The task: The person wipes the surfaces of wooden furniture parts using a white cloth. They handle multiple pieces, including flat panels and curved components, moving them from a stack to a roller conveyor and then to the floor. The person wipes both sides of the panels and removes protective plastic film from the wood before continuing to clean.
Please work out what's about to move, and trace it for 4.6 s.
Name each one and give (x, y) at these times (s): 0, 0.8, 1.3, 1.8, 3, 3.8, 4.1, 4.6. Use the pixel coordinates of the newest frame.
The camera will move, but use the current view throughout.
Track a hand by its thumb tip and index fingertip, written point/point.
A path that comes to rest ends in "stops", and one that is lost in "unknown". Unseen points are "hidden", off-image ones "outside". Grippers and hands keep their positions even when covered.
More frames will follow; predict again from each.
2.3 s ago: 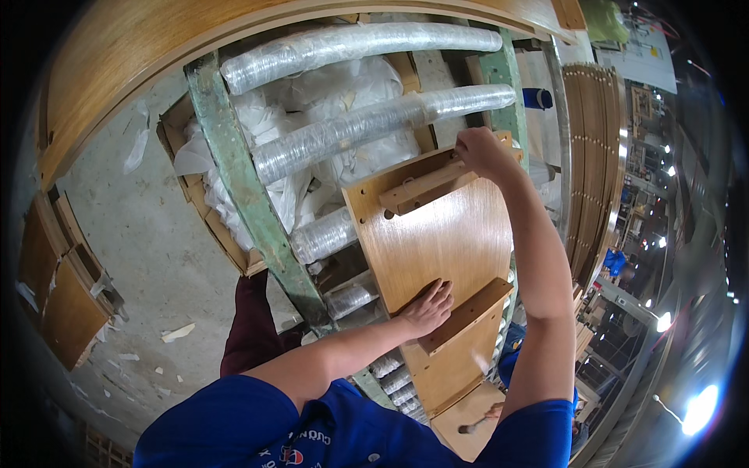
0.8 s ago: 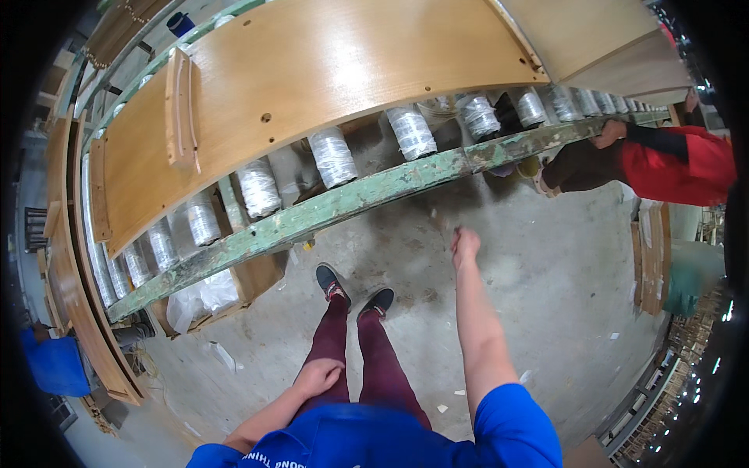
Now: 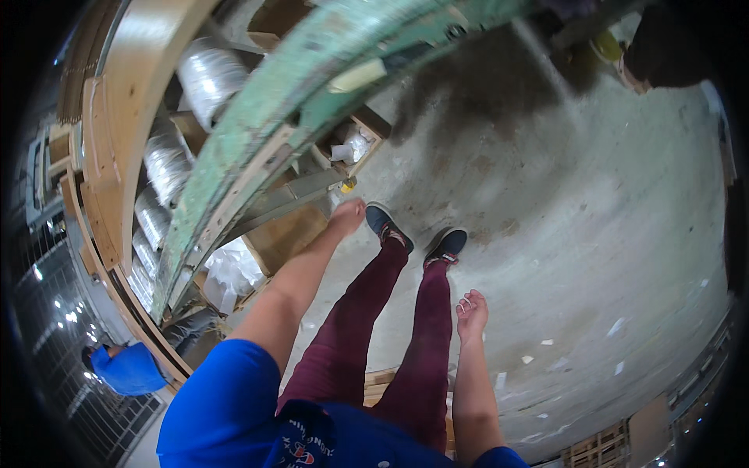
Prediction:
small white plastic glue bag: (355, 145) (365, 144) (368, 143) (375, 257) (266, 291) (240, 225) (257, 221) (252, 227)
small knife with a cream handle: (377, 68) (377, 68) (377, 68) hidden (416, 138) (233, 157) (217, 192) (223, 199)
left hand: (365, 209)/(364, 207) (360, 128)/(355, 126) (349, 143)/(348, 142) (390, 250)/(424, 169) (298, 232)/(327, 228) (245, 191)/(283, 179) (252, 188)/(287, 175) (246, 194)/(282, 180)
right hand: (474, 294)/(473, 290) (472, 289)/(469, 287) (440, 278)/(437, 275) (464, 108)/(466, 91) (434, 129)/(426, 118) (278, 141)/(241, 139) (265, 161)/(216, 177) (257, 167)/(221, 181)

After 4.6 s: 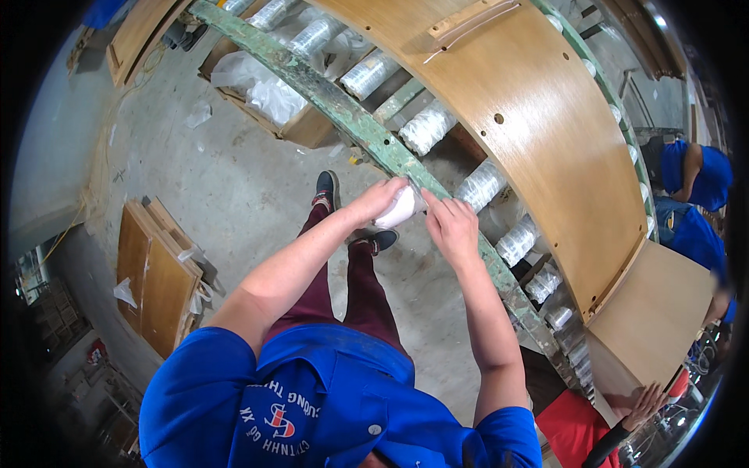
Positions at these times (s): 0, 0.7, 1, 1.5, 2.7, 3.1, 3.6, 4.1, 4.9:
small white plastic glue bag: (398, 207) (397, 206) (399, 206) (391, 224) (399, 207) (393, 208) (391, 207) (394, 206) (308, 236)
small knife with a cream handle: (421, 201) (420, 201) (426, 209) (453, 211) (440, 213) (423, 209) (419, 206) (424, 208) (443, 217)
left hand: (404, 179)/(409, 194) (403, 178)/(409, 189) (405, 178)/(411, 189) (405, 228)/(408, 222) (419, 190)/(405, 202) (414, 191)/(413, 200) (412, 190)/(406, 203) (417, 189)/(407, 204) (314, 244)/(322, 229)
right hand: (434, 213)/(427, 192) (431, 218)/(426, 195) (440, 231)/(435, 209) (441, 243)/(440, 228) (448, 241)/(448, 210) (442, 236)/(431, 208) (442, 234)/(431, 208) (445, 238)/(435, 212) (445, 231)/(442, 224)

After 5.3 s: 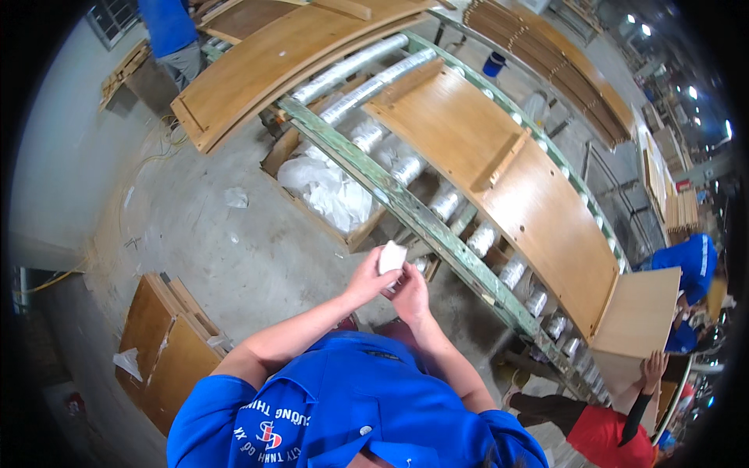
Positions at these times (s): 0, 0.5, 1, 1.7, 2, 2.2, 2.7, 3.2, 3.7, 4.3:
small white plastic glue bag: (391, 259) (444, 180) (435, 96) (422, 75) (424, 72) (422, 71) (415, 75) (392, 87) (382, 98) (392, 111)
left hand: (401, 275)/(395, 251) (348, 229)/(351, 222) (306, 218)/(308, 218) (314, 174)/(317, 173) (299, 178)/(302, 178) (299, 173)/(301, 174) (298, 171)/(301, 171) (299, 168)/(302, 168) (296, 169)/(299, 168) (292, 167)/(295, 168)
right hand: (417, 266)/(399, 259) (453, 174)/(442, 167) (442, 85)/(434, 80) (414, 74)/(423, 74) (419, 75)/(429, 66) (418, 75)/(427, 66) (410, 79)/(419, 70) (388, 91)/(396, 84) (380, 103)/(385, 93) (389, 117)/(398, 108)

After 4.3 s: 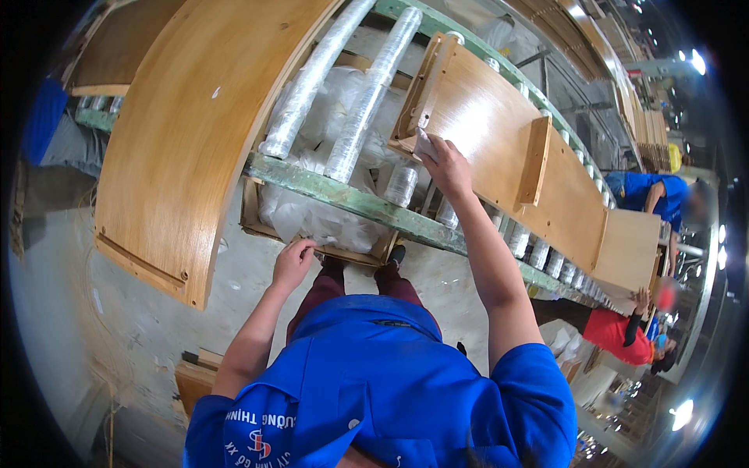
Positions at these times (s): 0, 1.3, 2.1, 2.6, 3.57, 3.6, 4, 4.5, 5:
small white plastic glue bag: (424, 144) (505, 203) (548, 239) (551, 243) (571, 261) (571, 261) (571, 268) (572, 263) (582, 274)
left hand: (313, 248)/(314, 245) (347, 244)/(348, 240) (395, 253)/(394, 248) (416, 257)/(414, 251) (431, 270)/(426, 265) (431, 269)/(425, 265) (413, 273)/(405, 270) (467, 273)/(459, 270) (469, 280)/(461, 281)
right hand: (423, 155)/(429, 137) (501, 208)/(514, 200) (544, 239)/(554, 236) (548, 244)/(557, 241) (571, 262)/(576, 261) (571, 262)/(576, 261) (574, 265)/(571, 263) (571, 264)/(574, 262) (582, 273)/(585, 273)

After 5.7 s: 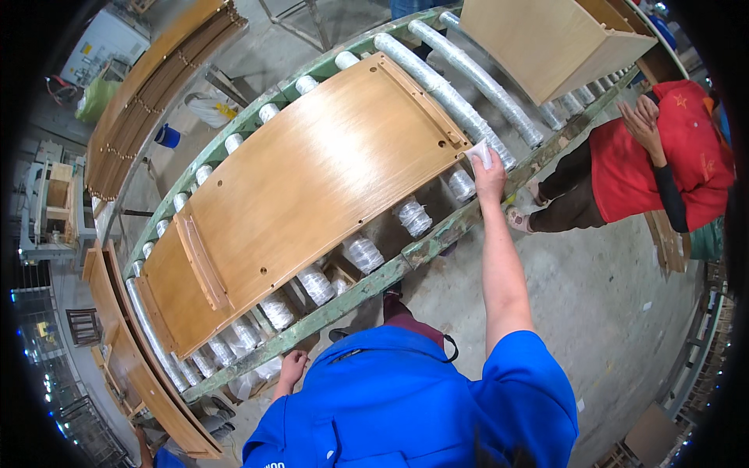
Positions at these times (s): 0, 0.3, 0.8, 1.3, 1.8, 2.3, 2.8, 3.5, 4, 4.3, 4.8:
small white plastic glue bag: (480, 153) (491, 163) (568, 329) (633, 377) (650, 382) (664, 376) (704, 310) (706, 239) (693, 185) (679, 165) (668, 155)
left hand: (307, 351)/(308, 351) (320, 343)/(319, 341) (363, 343)/(361, 343) (488, 340)/(481, 334) (570, 295)/(564, 291) (667, 255)/(663, 253) (655, 250)/(651, 250) (686, 216)/(682, 215) (673, 211)/(671, 211) (669, 207)/(667, 207) (667, 202)/(666, 203)
right hand: (475, 155)/(487, 145) (503, 163)/(494, 163) (581, 325)/(572, 320) (636, 379)/(638, 372) (651, 388)/(656, 380) (666, 380)/(670, 374) (705, 314)/(707, 306) (708, 241)/(706, 237) (695, 183)/(693, 181) (680, 163)/(678, 162) (667, 154)/(668, 154)

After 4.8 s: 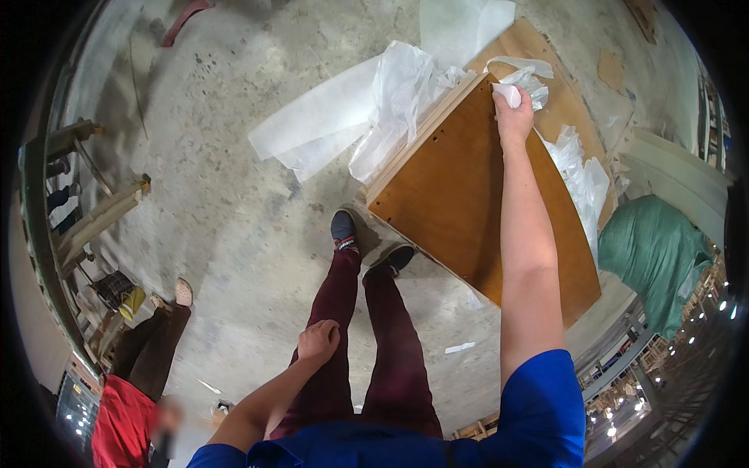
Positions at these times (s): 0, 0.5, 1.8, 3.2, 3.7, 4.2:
small white plastic glue bag: (507, 95) (505, 93) (449, 151) (409, 215) (412, 217) (453, 247)
left hand: (337, 328)/(337, 326) (340, 326)/(340, 324) (340, 336)/(339, 333) (352, 348)/(351, 344) (383, 360)/(383, 356) (392, 365)/(393, 362)
right hand: (497, 91)/(514, 86) (496, 91)/(511, 84) (441, 153)/(453, 140) (403, 221)/(405, 203) (409, 224)/(409, 206) (448, 253)/(451, 237)

